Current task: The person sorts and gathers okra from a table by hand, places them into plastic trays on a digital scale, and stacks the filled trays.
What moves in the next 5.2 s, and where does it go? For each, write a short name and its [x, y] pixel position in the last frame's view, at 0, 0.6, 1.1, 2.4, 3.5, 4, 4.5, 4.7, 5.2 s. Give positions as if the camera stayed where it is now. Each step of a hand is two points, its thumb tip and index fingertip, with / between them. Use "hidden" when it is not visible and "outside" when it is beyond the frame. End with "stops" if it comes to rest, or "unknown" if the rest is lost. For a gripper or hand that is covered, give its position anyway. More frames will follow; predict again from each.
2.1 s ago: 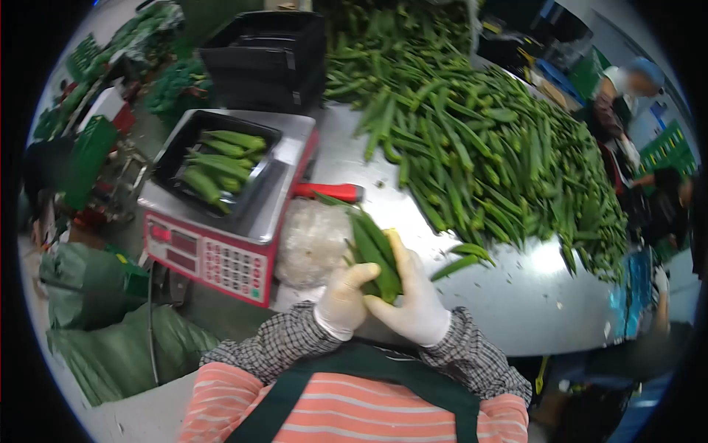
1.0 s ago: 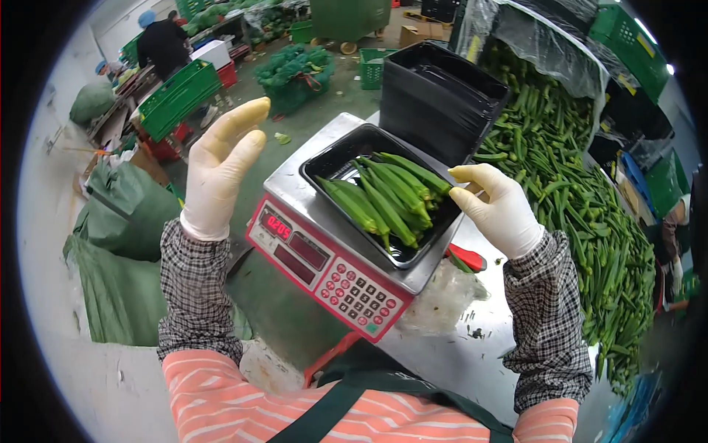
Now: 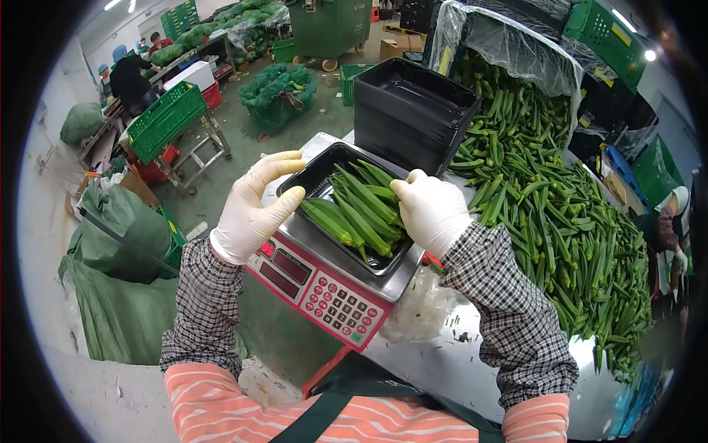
black plastic tray: [352, 208] [352, 208] [352, 208] [352, 208] [603, 355] [605, 400] stops
black plastic tray: hidden hidden hidden [459, 107] [350, 192] [378, 200] stops
bunch of okra: [363, 204] [363, 204] [363, 204] [363, 204] [605, 358] [608, 399] [602, 399] stops
pair of okra pods: [378, 177] [403, 176] [523, 273] hidden hidden hidden hidden hidden hidden
okra pod: hidden hidden hidden hidden hidden hidden [574, 322] [586, 398] hidden
left hand: [299, 195]/[304, 166] [297, 197]/[301, 171] [293, 142]/[291, 120] [468, 117]/[452, 92] [345, 239]/[342, 226] [501, 357]/[524, 335] [496, 389]/[519, 369] [503, 389]/[523, 372] [509, 399]/[527, 383]
right hand: [406, 205]/[403, 194] [435, 191]/[432, 173] [558, 282]/[565, 259] [444, 331]/[453, 289] [573, 395]/[579, 397] [585, 410]/[597, 406] [582, 331]/[582, 328] [596, 403]/[597, 401] [563, 335]/[567, 328]

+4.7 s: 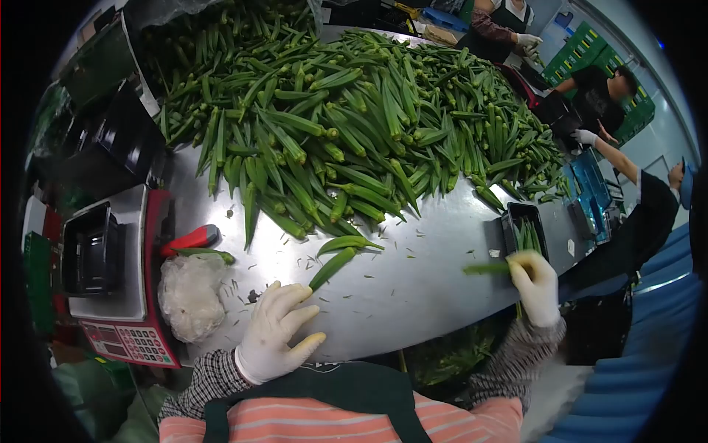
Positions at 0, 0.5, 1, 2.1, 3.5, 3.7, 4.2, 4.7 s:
bunch of okra: hidden hidden [305, 297] [295, 309] [288, 307] [281, 308] [286, 308] [288, 320]
pair of okra pods: hidden hidden hidden hidden [371, 189] [363, 187] [477, 270] hidden
left hand: [315, 339]/[314, 310] [331, 347]/[332, 320] [317, 309]/[310, 284] [295, 298]/[315, 282] [292, 300]/[304, 285] [285, 301]/[298, 287] [290, 301]/[303, 287] [293, 315]/[304, 298]
right hand: [512, 267]/[513, 263] [390, 214]/[392, 201] [355, 211]/[355, 196] [387, 243]/[386, 219] [371, 201]/[384, 197] [365, 203]/[380, 196] [485, 287]/[483, 273] [397, 227]/[405, 213]

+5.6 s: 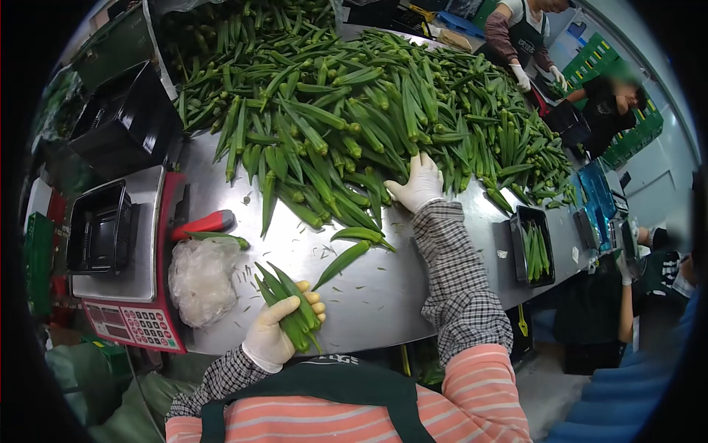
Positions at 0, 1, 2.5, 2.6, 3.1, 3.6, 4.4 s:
bunch of okra: [290, 308] [318, 306] [335, 314] [338, 312] [331, 303] [319, 310] [335, 305]
left hand: [293, 300]/[304, 285] [324, 300]/[335, 286] [335, 305]/[354, 290] [335, 303]/[354, 289] [333, 296]/[344, 280] [315, 306]/[340, 283] [330, 297]/[355, 282]
right hand: [398, 182]/[418, 154] [425, 232]/[433, 226] [435, 236]/[453, 207] [443, 236]/[456, 210] [354, 322]/[350, 297] [430, 216]/[429, 213] [472, 284]/[479, 259]

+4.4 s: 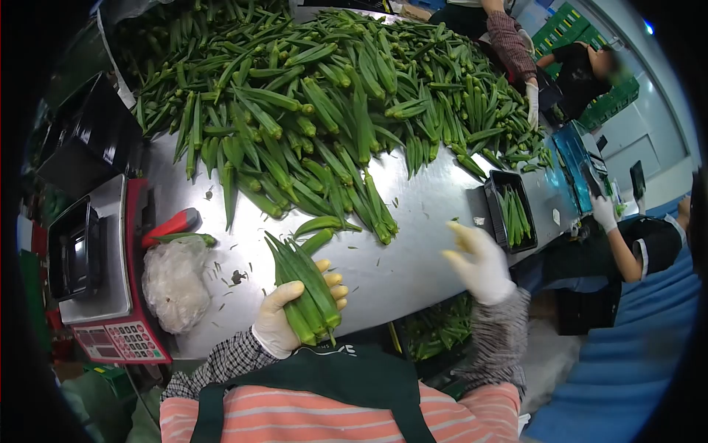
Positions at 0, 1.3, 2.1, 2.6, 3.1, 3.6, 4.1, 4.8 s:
bunch of okra: [304, 291] [284, 297] [305, 295] [283, 298] [217, 290] [74, 253] stops
left hand: [296, 285]/[323, 265] [277, 288]/[303, 267] [300, 285]/[329, 265] [256, 298]/[300, 260] [183, 296]/[202, 262] [71, 280]/[48, 229] [175, 366]/[157, 336] [214, 336]/[227, 314]
right hand: [448, 254]/[453, 228] [437, 219]/[411, 216] [434, 270]/[442, 249] [347, 280]/[340, 250] [245, 324]/[217, 294] [263, 194]/[261, 175] [255, 191]/[253, 146] [269, 227]/[268, 203]

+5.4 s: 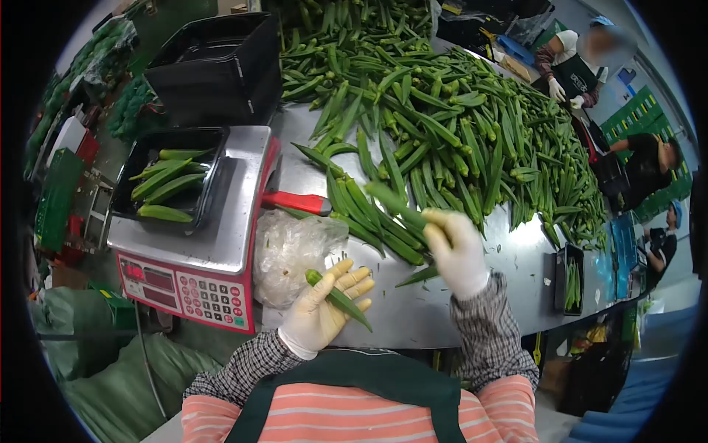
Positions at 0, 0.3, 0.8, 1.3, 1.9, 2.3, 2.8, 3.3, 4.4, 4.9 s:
black plastic tray: [169, 177] [169, 177] [169, 177] [169, 177] [169, 177] [169, 177] [169, 177] [169, 177] [169, 177] [293, 182]
bunch of okra: [167, 183] [167, 183] [167, 183] [167, 183] [167, 183] [167, 183] [167, 183] [167, 183] [167, 183] [277, 197]
bunch of okra: [337, 299] [355, 293] [372, 302] [342, 296] [357, 291] [340, 281] [331, 263] [175, 148] [154, 165] [290, 172]
left hand: [327, 274]/[352, 264] [344, 279]/[360, 267] [375, 293]/[391, 275] [335, 284]/[350, 276] [346, 275]/[372, 259] [330, 266]/[348, 246] [342, 280]/[341, 249] [208, 332]/[202, 256] [65, 263]/[61, 241] [133, 120]/[134, 86]
right hand: [427, 231]/[429, 216] [438, 249]/[441, 235] [402, 266]/[382, 241] [423, 239]/[419, 236] [391, 278]/[380, 261] [384, 285]/[378, 255] [346, 292]/[351, 242] [196, 192]/[183, 115] [219, 171]/[240, 174] [370, 193]/[363, 202]

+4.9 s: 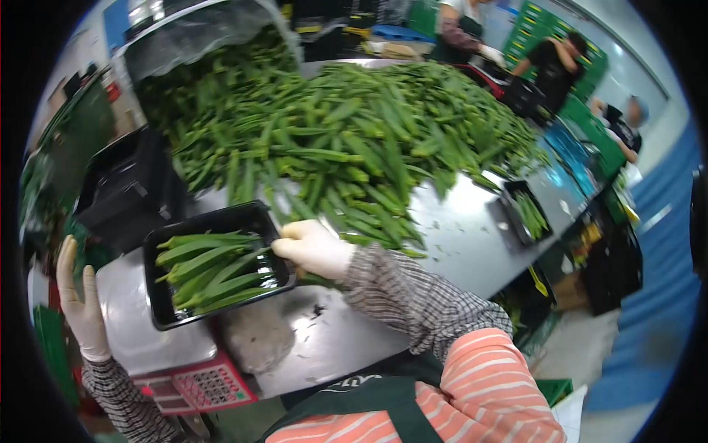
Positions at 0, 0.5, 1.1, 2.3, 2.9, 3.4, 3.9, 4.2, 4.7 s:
black plastic tray: [218, 265] [541, 202] [530, 206] stops
black plastic tray: hidden [118, 171] [94, 215] [143, 301] stops
bunch of okra: [208, 260] [541, 200] [531, 204] stops
bunch of okra: hidden hidden hidden [287, 347] [273, 346] [283, 331] [271, 331] [281, 335] [260, 338]
left hand: [84, 268]/[72, 241] [100, 203]/[104, 186] [92, 286]/[90, 268] [288, 343]/[299, 324] [281, 355]/[279, 332] [301, 334]/[294, 310] [264, 329]/[279, 309] [266, 333]/[294, 311] [271, 340]/[268, 317]
right hand: [275, 247]/[277, 255] [558, 233]/[553, 235] [506, 223]/[506, 212] [315, 271]/[318, 268] [297, 259]/[298, 253] [300, 274]/[305, 274] [276, 243]/[266, 241] [250, 260]/[239, 254] [320, 239]/[313, 238]

